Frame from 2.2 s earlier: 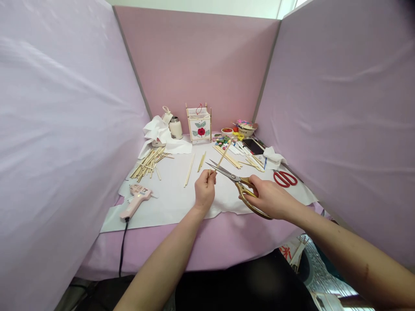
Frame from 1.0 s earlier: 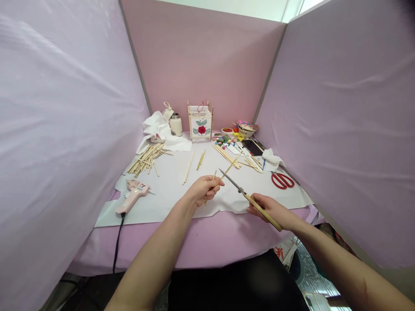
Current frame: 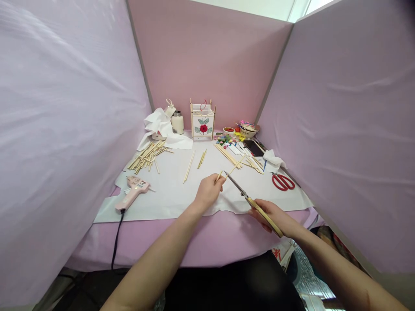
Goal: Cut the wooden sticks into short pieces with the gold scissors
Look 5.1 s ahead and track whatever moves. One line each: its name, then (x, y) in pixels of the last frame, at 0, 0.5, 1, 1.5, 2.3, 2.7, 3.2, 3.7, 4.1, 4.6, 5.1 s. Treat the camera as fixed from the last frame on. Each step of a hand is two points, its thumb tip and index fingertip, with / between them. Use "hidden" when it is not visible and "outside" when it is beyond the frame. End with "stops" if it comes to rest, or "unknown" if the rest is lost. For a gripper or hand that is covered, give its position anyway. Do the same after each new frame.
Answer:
gold scissors: (254, 204) (258, 208) (254, 206) (256, 205) (258, 206) (259, 199) (257, 172) (238, 152) stops
pair of wooden sticks: (220, 177) (216, 189) (220, 181) (225, 179) (219, 180) (216, 183) (208, 170) (210, 169) (209, 170) (202, 162) (195, 163)
left hand: (225, 179)/(226, 183) (227, 183)/(230, 191) (227, 181)/(228, 187) (227, 180)/(227, 187) (226, 179)/(228, 186) (220, 174)/(225, 179) (210, 164)/(216, 168) (211, 169)/(215, 173) (209, 170)/(212, 171) (203, 165)/(204, 164) (197, 164)/(199, 164)
right hand: (248, 211)/(257, 216) (253, 218)/(262, 220) (250, 215)/(259, 219) (251, 215)/(260, 217) (254, 215)/(263, 219) (256, 210)/(264, 210) (250, 176)/(257, 176) (242, 155)/(243, 154) (253, 178)/(248, 176) (298, 180)/(294, 177) (280, 157)/(278, 159)

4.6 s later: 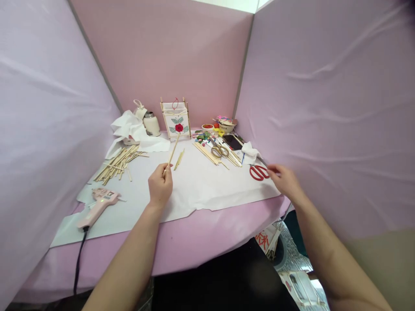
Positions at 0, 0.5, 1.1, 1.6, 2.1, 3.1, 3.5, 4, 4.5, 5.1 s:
crumpled white tissue: (250, 153) (247, 154) (170, 182) (220, 183) (280, 221) (259, 167) (252, 150) (241, 154) stops
pair of wooden sticks: (169, 165) (161, 168) (151, 166) (152, 167) (145, 166) (156, 164) (179, 177) (188, 186) (192, 186) (194, 187)
left hand: (169, 168)/(172, 167) (163, 168)/(167, 168) (151, 167)/(158, 166) (153, 167)/(159, 167) (145, 166)/(151, 165) (157, 167)/(163, 167) (179, 177)/(183, 178) (189, 186)/(190, 188) (194, 187)/(193, 187) (195, 188)/(194, 187)
right hand: (268, 170)/(265, 167) (252, 150)/(252, 151) (165, 198)/(164, 196) (223, 191)/(223, 183) (283, 216)/(280, 219) unknown

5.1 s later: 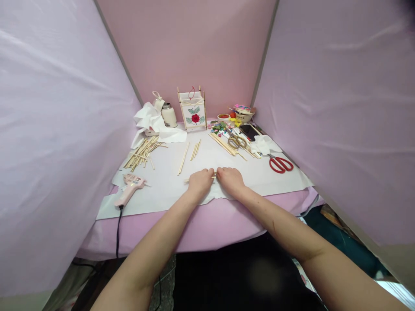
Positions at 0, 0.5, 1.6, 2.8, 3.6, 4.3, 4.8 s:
pair of wooden sticks: (211, 175) (208, 176) (188, 162) (211, 168) (210, 167) (211, 172) (210, 171)
left hand: (212, 177)/(211, 175) (214, 173)/(215, 179) (197, 157)/(200, 164) (211, 171)/(213, 165) (213, 170)/(214, 172) (210, 164)/(213, 158) (212, 164)/(214, 164)
right hand: (220, 174)/(220, 175) (227, 169)/(227, 176) (252, 151)/(248, 150) (210, 160)/(210, 163) (210, 167)/(207, 162) (210, 167)/(209, 170) (230, 140)/(234, 139)

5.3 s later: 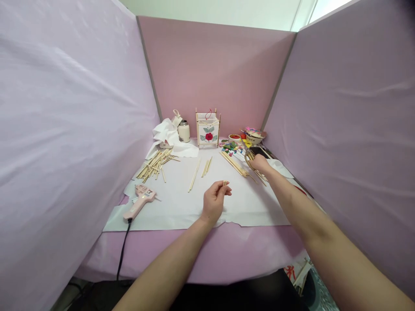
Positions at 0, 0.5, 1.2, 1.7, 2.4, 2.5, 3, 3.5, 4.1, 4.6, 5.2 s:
gold scissors: (250, 156) (250, 199) (249, 199) (249, 203) (252, 212) (252, 212) (260, 209) (259, 206) (258, 208) (259, 209) (262, 211)
pair of wooden sticks: (224, 185) (219, 184) (220, 185) (222, 188) (228, 192) (228, 192) (236, 192) (230, 190) (229, 191) (229, 192) (237, 193)
left hand: (226, 186)/(229, 187) (222, 184)/(224, 187) (225, 186)/(227, 188) (225, 189)/(228, 194) (230, 194)/(231, 201) (230, 194)/(232, 201) (237, 194)/(242, 196) (233, 191)/(236, 197) (233, 193)/(235, 198) (232, 193)/(231, 203) (238, 192)/(241, 199)
right hand: (246, 161)/(251, 162) (246, 213)/(252, 200) (244, 212)/(250, 198) (244, 220)/(249, 202) (246, 220)/(253, 213) (247, 220)/(253, 213) (249, 213)/(255, 216) (253, 222)/(258, 207) (252, 225)/(260, 210) (252, 226)/(259, 210) (252, 216)/(259, 220)

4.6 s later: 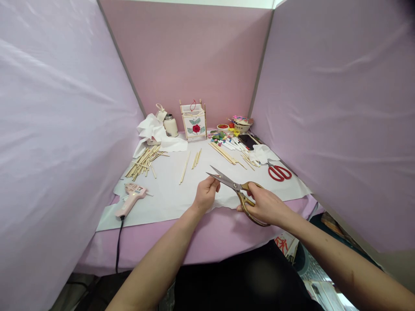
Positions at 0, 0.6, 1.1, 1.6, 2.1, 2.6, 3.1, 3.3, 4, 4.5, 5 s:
left hand: (218, 180)/(218, 189) (223, 178)/(226, 184) (217, 176)/(219, 181) (219, 178)/(218, 189) (219, 180)/(220, 190) (220, 181)/(220, 190) (215, 174)/(219, 178) (213, 173)/(216, 177) (216, 176)/(213, 177) (216, 176)/(215, 180) (217, 178)/(217, 182)
right hand: (238, 208)/(245, 193) (238, 198)/(245, 201) (239, 203)/(242, 190) (238, 205)/(244, 192) (240, 212)/(242, 193) (238, 213)/(242, 197) (235, 189)/(242, 195) (234, 198)/(240, 196) (235, 202)/(237, 191) stops

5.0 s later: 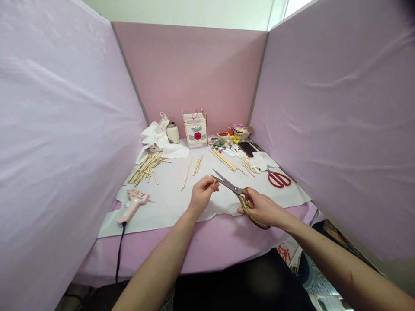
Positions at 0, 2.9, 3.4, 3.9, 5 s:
gold scissors: (242, 196) (242, 160) stops
pair of wooden sticks: (213, 181) (202, 166) (202, 166) (202, 166) hidden
long wooden stick: (186, 175) (186, 175) (185, 176) hidden (213, 181)
left hand: (219, 184)/(219, 188) (187, 160)/(186, 162) (187, 172)/(186, 171) unknown
right hand: (239, 210)/(242, 198) (239, 165)/(238, 162) (239, 166)/(238, 164) (240, 164)/(239, 162) (222, 194)/(220, 194)

